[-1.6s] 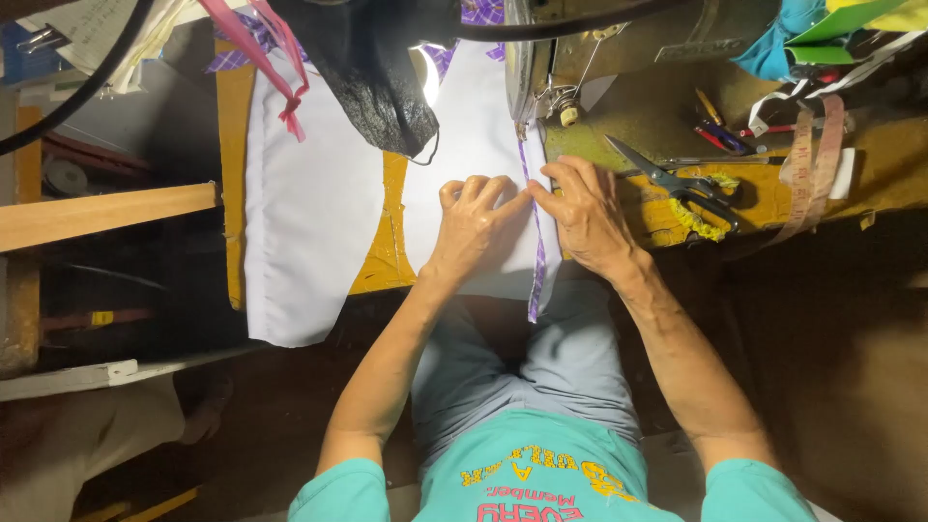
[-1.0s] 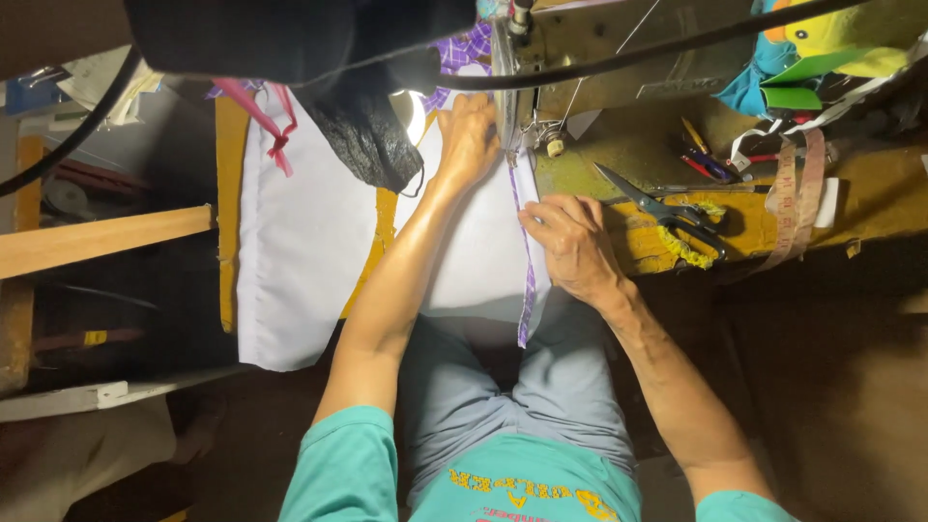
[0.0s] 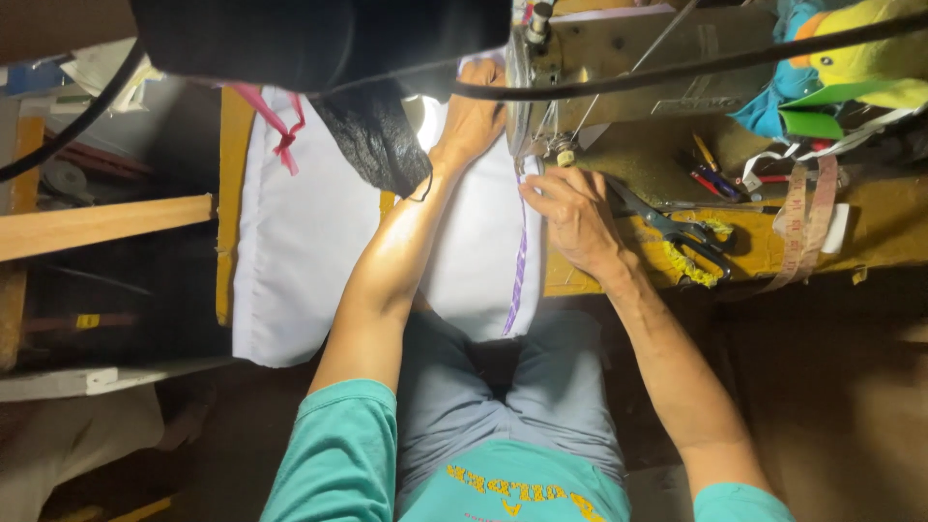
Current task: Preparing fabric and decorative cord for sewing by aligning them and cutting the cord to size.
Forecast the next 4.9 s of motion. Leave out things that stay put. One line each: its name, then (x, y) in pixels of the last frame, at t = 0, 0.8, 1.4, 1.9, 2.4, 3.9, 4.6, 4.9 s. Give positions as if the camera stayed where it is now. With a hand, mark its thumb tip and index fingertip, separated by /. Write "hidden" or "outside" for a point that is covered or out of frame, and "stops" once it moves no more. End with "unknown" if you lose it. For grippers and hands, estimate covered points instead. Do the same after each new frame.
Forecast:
white fabric panel with purple trim: (486, 203) (466, 207) (466, 209) (466, 186) (469, 181) (471, 181) (485, 215) (484, 204)
left hand: (500, 98)/(503, 92) (527, 337)/(524, 339) (488, 290)/(489, 280) (497, 232)/(504, 230) (500, 238)/(513, 228) (504, 236)/(516, 224) (516, 123)/(531, 111) (493, 113)/(497, 111)
right hand: (546, 199)/(522, 189) (525, 284)/(529, 290) (546, 289)/(541, 281) (527, 296)/(531, 307) (518, 292)/(521, 288) (536, 253)/(523, 224) (535, 241)/(523, 221) (533, 224)/(521, 207)

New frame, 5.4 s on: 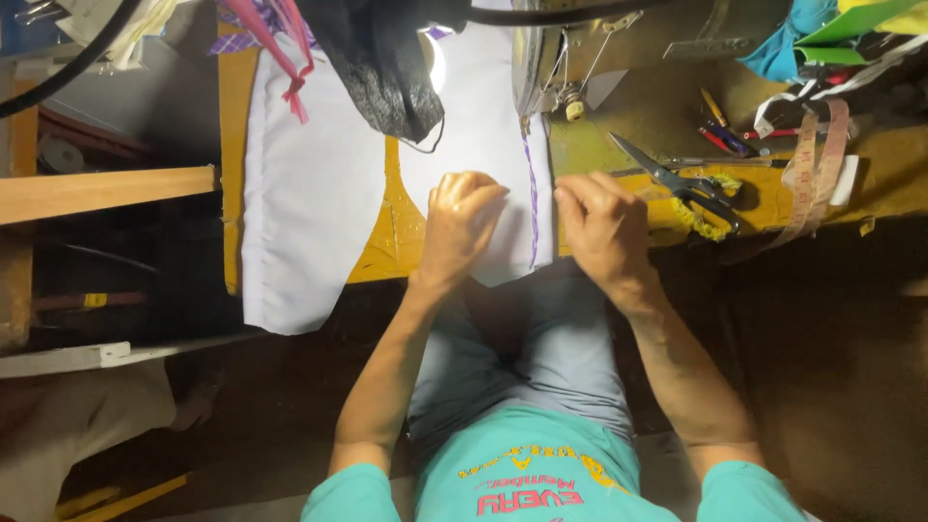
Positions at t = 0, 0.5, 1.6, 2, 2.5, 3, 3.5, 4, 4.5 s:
white fabric panel with purple trim: (478, 142) (475, 144) (478, 131) (478, 129) (478, 130) (479, 132) (479, 130) (478, 130) (503, 168)
left hand: (503, 208)/(506, 195) (510, 226)/(509, 233) (510, 196)/(523, 191) (510, 199)/(526, 186) (513, 196)/(526, 185) (509, 195)/(527, 184) (509, 195)/(529, 183) (510, 193)/(531, 181) (503, 125)/(510, 116)
right hand: (560, 192)/(557, 185) (545, 241)/(548, 236) (532, 247)/(531, 244) (529, 206)/(530, 181) (536, 209)/(540, 183) (539, 208)/(533, 179) stops

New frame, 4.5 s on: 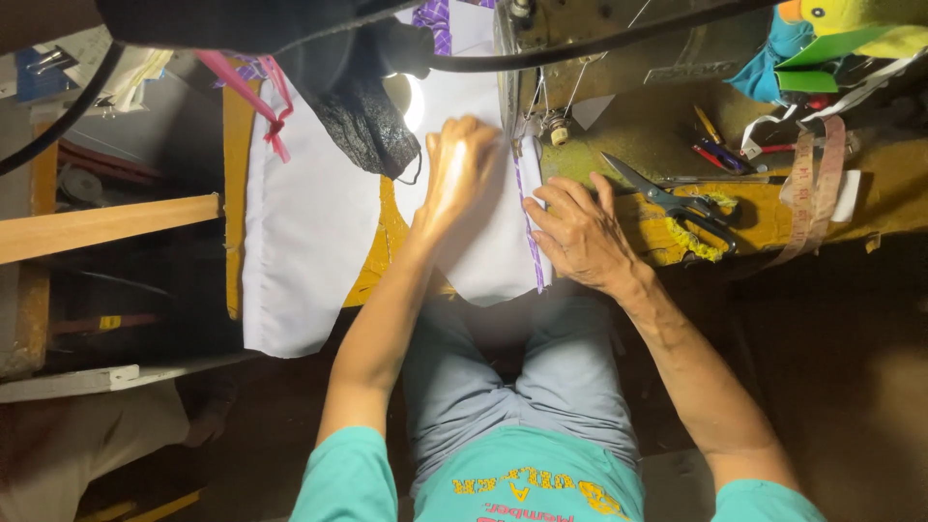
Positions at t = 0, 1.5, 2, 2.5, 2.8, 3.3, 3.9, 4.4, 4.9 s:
white fabric panel with purple trim: (493, 196) (468, 151) stops
left hand: (493, 152)/(500, 144) (513, 234)/(518, 222) (518, 231)/(524, 210) (500, 231)/(507, 221) (502, 232)/(507, 225) (490, 232)/(498, 229) (496, 218)/(513, 207) stops
right hand: (534, 233)/(526, 205) (511, 267)/(520, 232) (539, 245)/(542, 246) (512, 228)/(526, 217) (536, 230)/(537, 222) (532, 251)/(528, 254) (523, 216)/(519, 200) (533, 222)/(524, 200) (536, 221)/(525, 202)

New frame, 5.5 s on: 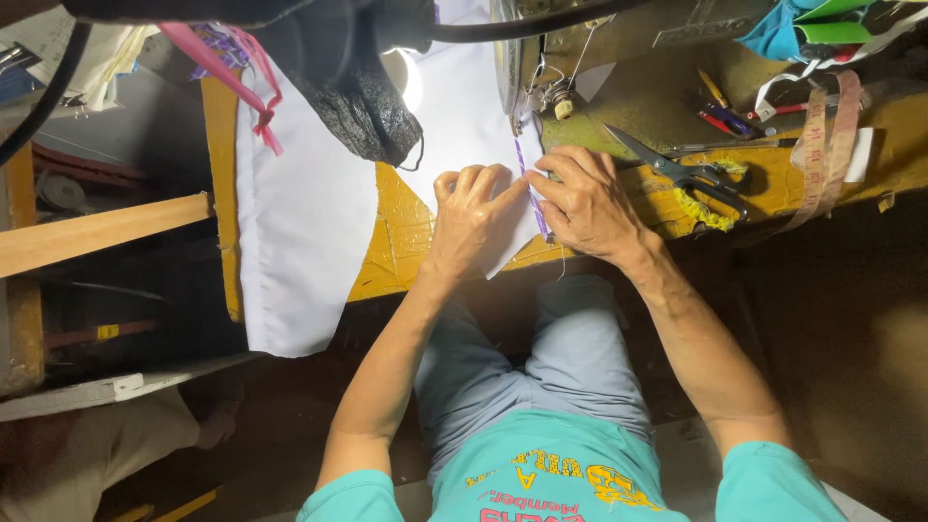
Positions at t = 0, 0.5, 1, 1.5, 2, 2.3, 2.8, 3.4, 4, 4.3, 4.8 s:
white fabric panel with purple trim: (467, 130) (465, 123) (495, 167) (490, 170) (490, 156) (493, 152) (460, 104) stops
left hand: (502, 196)/(523, 183) (508, 195)/(515, 178) (508, 84)/(515, 63) (519, 82)/(518, 69) (502, 65)/(506, 71) (479, 89)/(490, 78) (521, 188)/(532, 180) (542, 204)/(540, 207) (538, 207)/(532, 206) (544, 201)/(537, 201) (524, 214)/(526, 203)
right hand: (544, 203)/(528, 179) (545, 203)/(528, 182) (549, 198)/(529, 179) (548, 198)/(529, 180) (546, 185)/(525, 166) (543, 177)/(524, 159) (539, 215)/(537, 198) (554, 200)/(552, 203) (537, 208)/(549, 194) (540, 202)/(546, 191) (548, 199)/(545, 195)

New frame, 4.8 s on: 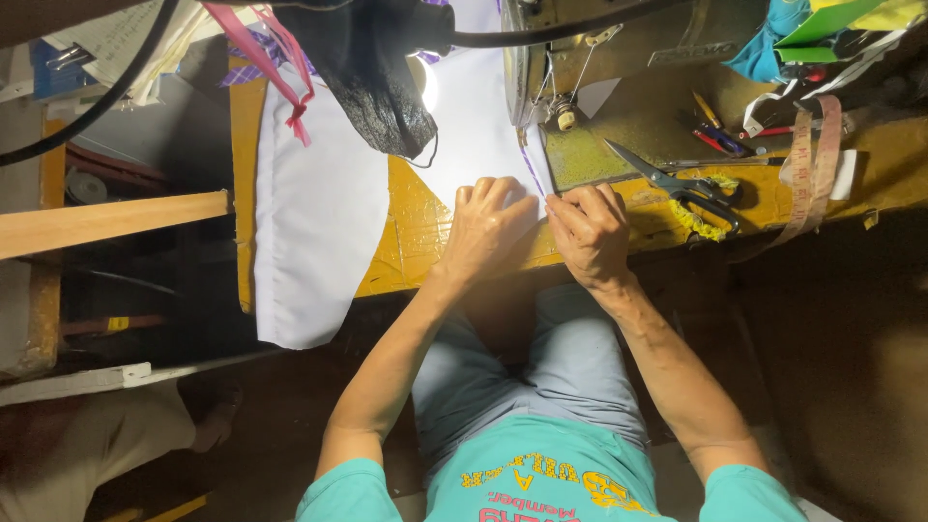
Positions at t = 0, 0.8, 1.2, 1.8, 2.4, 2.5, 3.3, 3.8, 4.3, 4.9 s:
left hand: (528, 219)/(530, 208) (526, 237)/(534, 225) (519, 230)/(532, 219) (528, 235)/(535, 222) (523, 235)/(531, 228) (526, 236)/(530, 229) (533, 244)/(537, 224) (527, 242)/(536, 223) (528, 243)/(538, 222) (530, 234)/(536, 216)
right hand: (551, 206)/(549, 201) (543, 220)/(540, 220) (542, 223)/(539, 224) (567, 221)/(549, 218) (565, 218)/(545, 221) (562, 221)/(542, 219) (540, 202)/(528, 182) (563, 195)/(530, 184) (565, 193)/(534, 189) (562, 198)/(531, 192)

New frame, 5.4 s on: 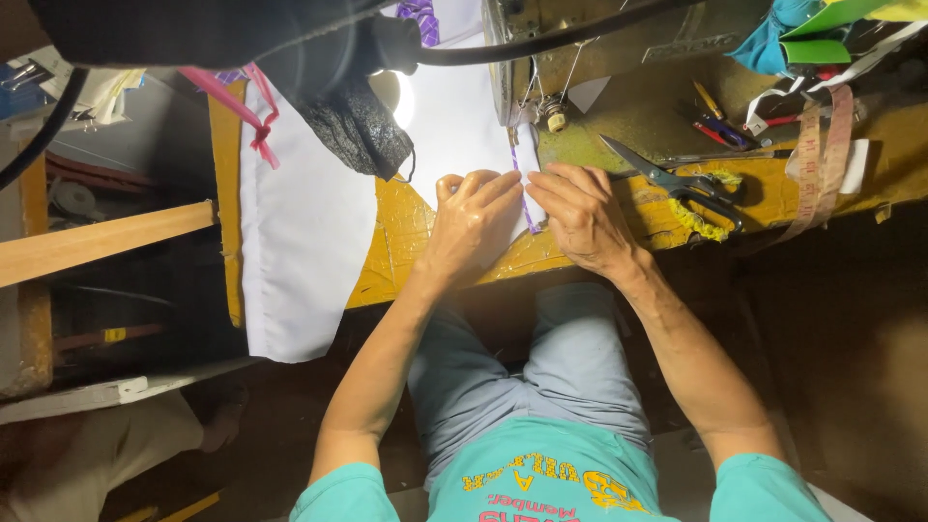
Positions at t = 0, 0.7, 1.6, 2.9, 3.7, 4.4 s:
white fabric panel with purple trim: (458, 128) (460, 127) (488, 170) (458, 120) stops
left hand: (511, 206)/(527, 192) (512, 205)/(525, 197) (523, 101)/(515, 80) (514, 210)/(531, 209) (506, 213)/(512, 218) (506, 217)/(517, 211)
right hand: (560, 208)/(525, 192) (561, 200)/(523, 186) (546, 198)/(522, 185) (559, 197)/(532, 195) (526, 190)/(531, 194) (550, 199)/(535, 202)

